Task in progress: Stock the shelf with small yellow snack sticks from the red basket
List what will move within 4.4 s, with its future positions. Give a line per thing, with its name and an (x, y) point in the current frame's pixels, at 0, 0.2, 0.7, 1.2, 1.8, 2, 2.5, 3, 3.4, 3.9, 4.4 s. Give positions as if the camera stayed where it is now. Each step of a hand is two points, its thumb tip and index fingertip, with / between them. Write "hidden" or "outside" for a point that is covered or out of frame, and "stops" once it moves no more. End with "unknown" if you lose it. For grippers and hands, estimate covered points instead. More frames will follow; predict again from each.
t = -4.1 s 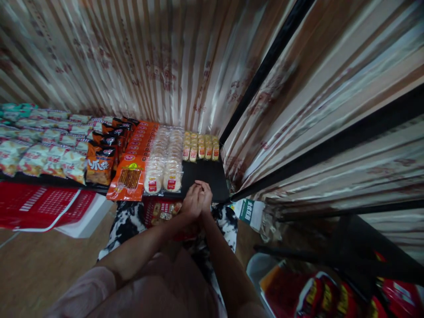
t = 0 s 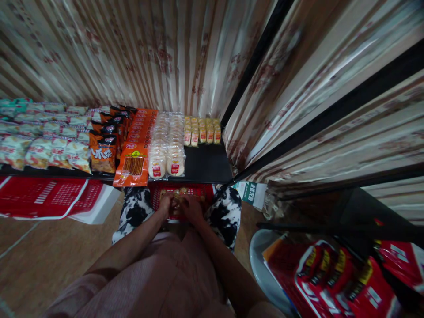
small yellow snack stick with red label: (178, 198) (177, 200) (180, 202) (185, 203) (190, 200) (193, 199) (197, 193) (200, 187) (202, 180) (207, 171) (208, 160)
right hand: (182, 203)/(180, 198) (182, 204)/(179, 200) (186, 207)/(181, 204) (191, 211)/(184, 208) (198, 211)/(192, 208) (201, 209)/(194, 206) (206, 204)/(201, 199) (205, 195)/(202, 190) (206, 188)/(203, 184) (210, 179)/(208, 174) (210, 170)/(210, 163)

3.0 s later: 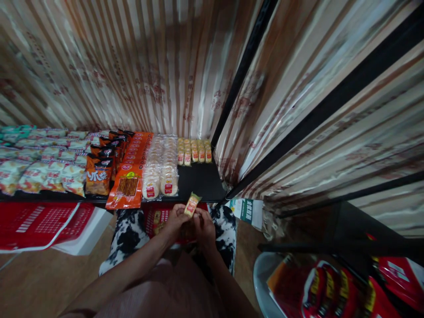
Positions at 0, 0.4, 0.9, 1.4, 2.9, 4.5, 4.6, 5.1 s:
small yellow snack stick with red label: (192, 206) (194, 200) (198, 191) (200, 180) (197, 161) stops
left hand: (191, 216)/(186, 209) (193, 209)/(189, 205) (194, 199)/(195, 195) (196, 190)/(196, 184) (199, 170)/(198, 165) unknown
right hand: (197, 215)/(194, 210) (198, 208)/(196, 203) (202, 198)/(200, 193) (202, 189)/(202, 181) (198, 170)/(199, 163) stops

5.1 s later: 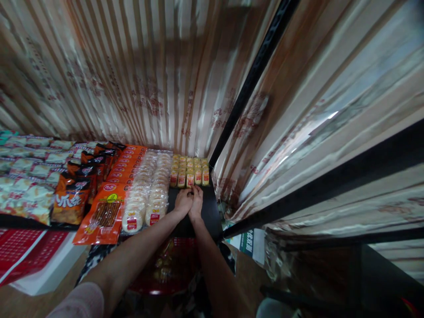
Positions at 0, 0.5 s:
left hand: (190, 196)/(194, 192) (193, 210)/(197, 206)
right hand: (192, 195)/(191, 186) (192, 208)/(189, 199)

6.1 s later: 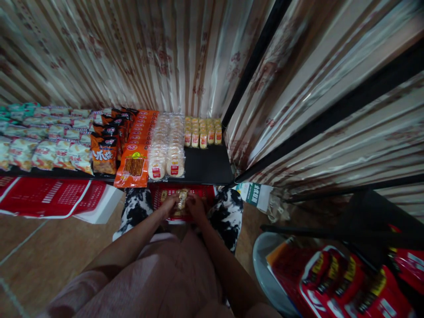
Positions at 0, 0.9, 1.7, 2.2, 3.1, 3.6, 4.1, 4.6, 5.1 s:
small yellow snack stick with red label: (182, 200) (185, 198) (190, 196) (194, 196) (204, 184) (207, 172) (212, 161) (215, 151) (215, 143)
left hand: (181, 203)/(184, 197) (186, 198)/(186, 199) (189, 197)/(190, 194) (193, 191)/(195, 193) (205, 181)/(201, 180) (207, 173)/(205, 170) (207, 164)/(207, 160) (212, 157)/(214, 154) (211, 152)/(212, 147)
right hand: (187, 199)/(186, 194) (189, 198)/(187, 192) (195, 197)/(193, 188) (197, 203)/(193, 190) (203, 188)/(204, 183) (208, 178)/(209, 171) (212, 166)/(214, 162) (213, 155)/(217, 152) (214, 147)/(219, 144)

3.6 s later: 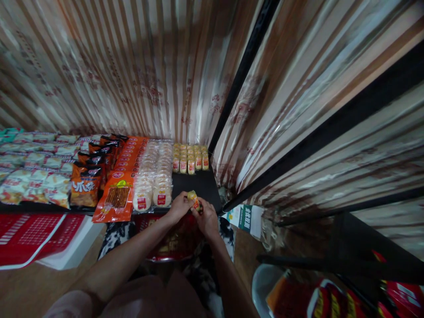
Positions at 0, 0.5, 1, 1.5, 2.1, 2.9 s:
small yellow snack stick with red label: (194, 201) (199, 188) (201, 177) (202, 170) (198, 166) (198, 167)
left hand: (194, 202)/(192, 199) (194, 192)/(194, 187) (199, 184)/(201, 180) (198, 179)/(199, 173) (198, 178)/(198, 172) (199, 176)/(201, 173)
right hand: (195, 208)/(196, 199) (199, 194)/(201, 189) (200, 182)/(204, 178) (201, 173)/(205, 170) (199, 171)/(201, 171) (200, 174)/(199, 170)

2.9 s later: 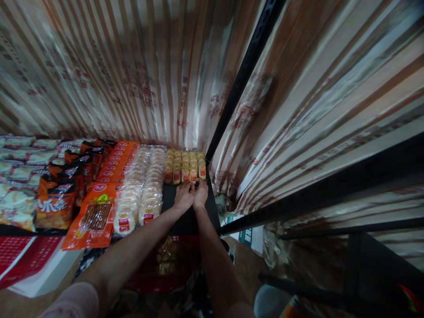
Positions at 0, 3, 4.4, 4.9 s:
left hand: (193, 189)/(196, 185) (155, 263)/(153, 265) (155, 240)/(160, 246) (155, 243)/(157, 247)
right hand: (195, 186)/(195, 181) (164, 258)/(159, 257) unknown

